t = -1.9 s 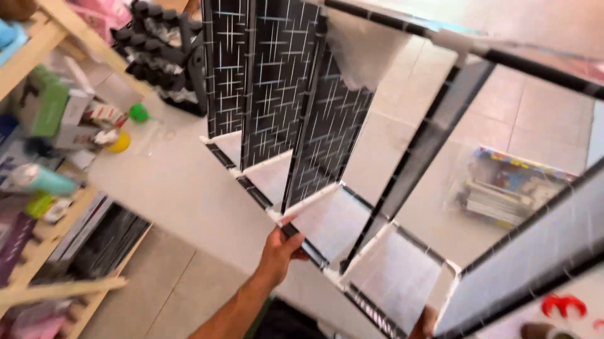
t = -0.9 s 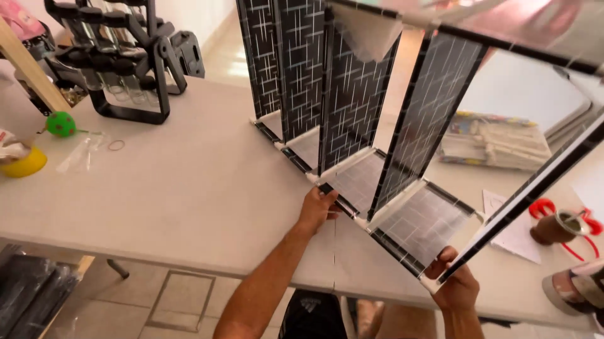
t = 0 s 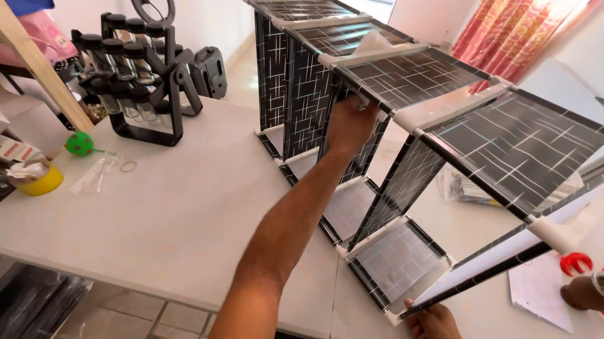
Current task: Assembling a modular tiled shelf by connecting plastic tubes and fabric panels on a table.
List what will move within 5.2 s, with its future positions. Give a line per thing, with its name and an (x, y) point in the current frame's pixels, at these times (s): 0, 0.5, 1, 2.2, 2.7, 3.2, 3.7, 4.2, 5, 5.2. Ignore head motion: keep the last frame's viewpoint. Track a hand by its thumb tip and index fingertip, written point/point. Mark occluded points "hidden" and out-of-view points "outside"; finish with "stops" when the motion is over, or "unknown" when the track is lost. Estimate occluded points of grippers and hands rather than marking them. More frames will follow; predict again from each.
black patterned fabric shelf rack: (368, 137) (388, 152) (388, 152) (388, 152) (388, 152) (386, 147) (387, 144) (397, 141) (375, 152) (373, 156)
small translucent plastic bag: (372, 52) (352, 150) outside (477, 213) stops
fabric end panel with tubes and white connectors: (505, 254) (505, 244) (505, 244) (505, 244) (505, 244) (524, 262) (527, 292) (555, 297) (512, 275) (509, 270)
left hand: (378, 98)/(375, 118) (349, 178)/(341, 193) outside (397, 312)/(399, 297) (404, 301)/(405, 289) (563, 221)/(565, 201) (583, 227)/(560, 230) outside/(577, 239) outside outside
right hand: (406, 299)/(410, 316) (419, 301)/(417, 314) outside (423, 307)/(425, 307) (431, 312)/(430, 313) (556, 262)/(601, 214) (548, 241)/(596, 262) outside outside outside

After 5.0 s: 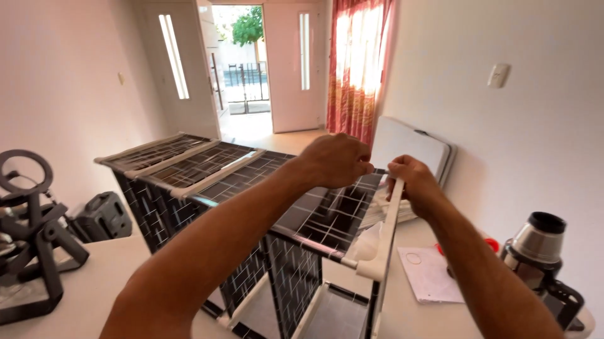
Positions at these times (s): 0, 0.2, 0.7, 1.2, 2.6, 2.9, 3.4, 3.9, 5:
fabric end panel with tubes and white connectors: (382, 292) (382, 289) (376, 287) (378, 287) (379, 289) (383, 292) (384, 292) (387, 292) (405, 279)
left hand: (371, 168)/(365, 169) (383, 174)/(383, 182) (389, 178)/(385, 189) (385, 180)/(382, 190) (387, 181)/(388, 189) (391, 179)/(391, 189) (392, 179)/(383, 190) (392, 179)/(380, 189) (280, 327)/(273, 313)
right hand: (390, 163)/(388, 166) (389, 167)/(389, 169) (388, 178)/(388, 177) (388, 180)/(388, 180) (388, 174)/(388, 190) (393, 174)/(392, 193) (393, 176)/(398, 192) (395, 175)/(397, 191) (392, 292)/(387, 283)

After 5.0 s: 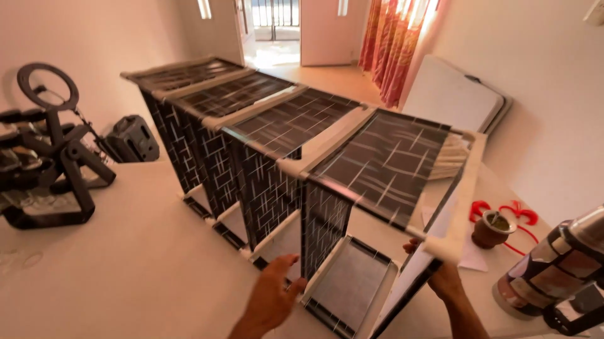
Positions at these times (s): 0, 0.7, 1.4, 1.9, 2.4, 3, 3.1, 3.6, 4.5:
black patterned fabric shelf rack: (288, 174) (279, 171) (276, 182) (265, 191) (267, 187) (268, 190) (267, 190) (269, 188) (273, 190)
fabric end panel with tubes and white connectors: (434, 240) (390, 225) (382, 248) (387, 247) (391, 246) (392, 247) (391, 247) (394, 248) (397, 255)
left hand: (304, 273)/(297, 257) (274, 215)/(278, 218) (306, 207)/(301, 203) (307, 312)/(302, 302) (311, 316)/(303, 307) (310, 315)/(301, 305) (311, 313)/(302, 305) (315, 311)/(304, 305) (345, 327)/(334, 326)
right hand: (420, 253)/(415, 243) (375, 261)/(364, 270) (341, 324)/(351, 299) (307, 311)/(325, 319) (310, 317)/(333, 325) (311, 322)/(333, 324) (311, 321)/(333, 323) (314, 322)/(336, 324) (336, 333)/(364, 338)

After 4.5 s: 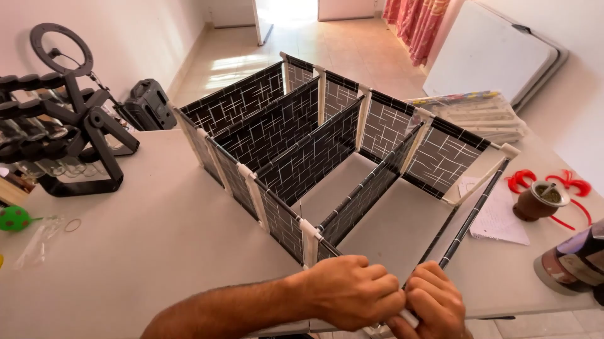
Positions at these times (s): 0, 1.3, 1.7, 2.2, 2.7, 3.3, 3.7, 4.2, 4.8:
black patterned fabric shelf rack: (311, 155) (310, 157) (313, 161) (312, 156) (306, 153) (328, 122) (326, 139) (323, 131) (325, 132)
fabric end panel with tubes and white connectors: (458, 231) (457, 236) (463, 250) (461, 254) (465, 227) (489, 200) (475, 220) (480, 258) (486, 268)
left hand: (394, 302)/(380, 301) (403, 324)/(374, 319) outside/(388, 314) (313, 275)/(311, 265) (296, 218)/(287, 233) (366, 91)/(351, 107) (409, 77)/(407, 67) (479, 193)/(476, 185) (480, 217)/(459, 205)
right hand: (388, 311)/(416, 316) (404, 314)/outside outside/(416, 330) outside/(413, 338) (387, 310)/(417, 267) (421, 261)/(451, 229) (478, 248)/(543, 182) (460, 211)/(485, 203) (454, 231)/(502, 231)

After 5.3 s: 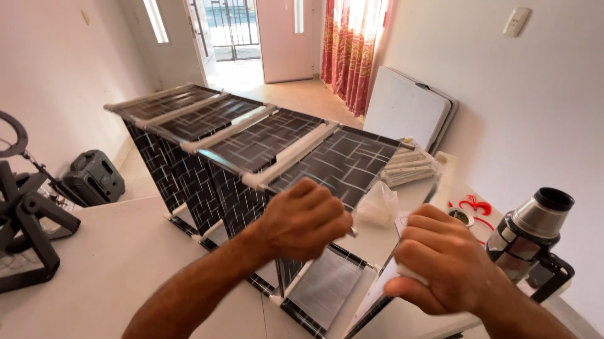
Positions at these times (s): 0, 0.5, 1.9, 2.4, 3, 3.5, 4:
black patterned fabric shelf rack: (255, 188) (257, 184) (268, 215) (259, 218) (259, 215) (265, 206) (264, 206)
fabric end panel with tubes and white connectors: (401, 264) (398, 246) (394, 246) (391, 246) (390, 243) (392, 235) (392, 231)
left hand: (349, 230)/(345, 226) (270, 260)/(266, 251) (314, 229)/(308, 224) (348, 324)/(329, 310) (336, 307)/(327, 311) (335, 309)/(326, 313) (336, 306)/(324, 316)
right hand: (385, 285)/(405, 266) (430, 248)/(448, 221) (401, 286)/(402, 273) (345, 311)/(355, 318) (344, 316)/(359, 321) (341, 327)/(360, 321) (340, 326)/(360, 321)

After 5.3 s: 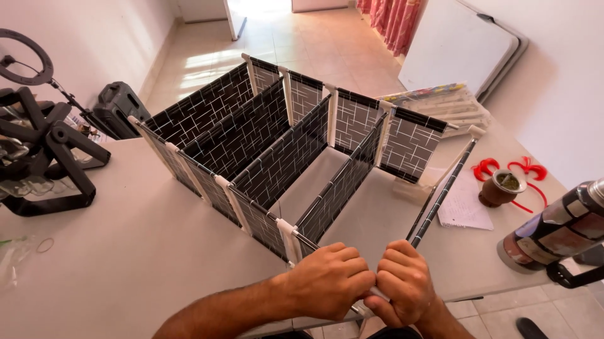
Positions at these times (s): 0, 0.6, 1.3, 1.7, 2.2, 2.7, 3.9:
fabric end panel with tubes and white connectors: (434, 202) (437, 200) (438, 205) (440, 205) (441, 203) (455, 192) (464, 193)
left hand: (365, 281)/(352, 286) (370, 281)/(352, 286) (365, 273)/(347, 279) (356, 272)/(350, 283) (353, 271)/(350, 284) (352, 268)/(349, 281) (356, 265)/(351, 278)
right hand: (369, 301)/(389, 294) (371, 302)/(394, 299) (363, 297)/(389, 292) (360, 295)/(385, 295) (364, 291)/(389, 296) stops

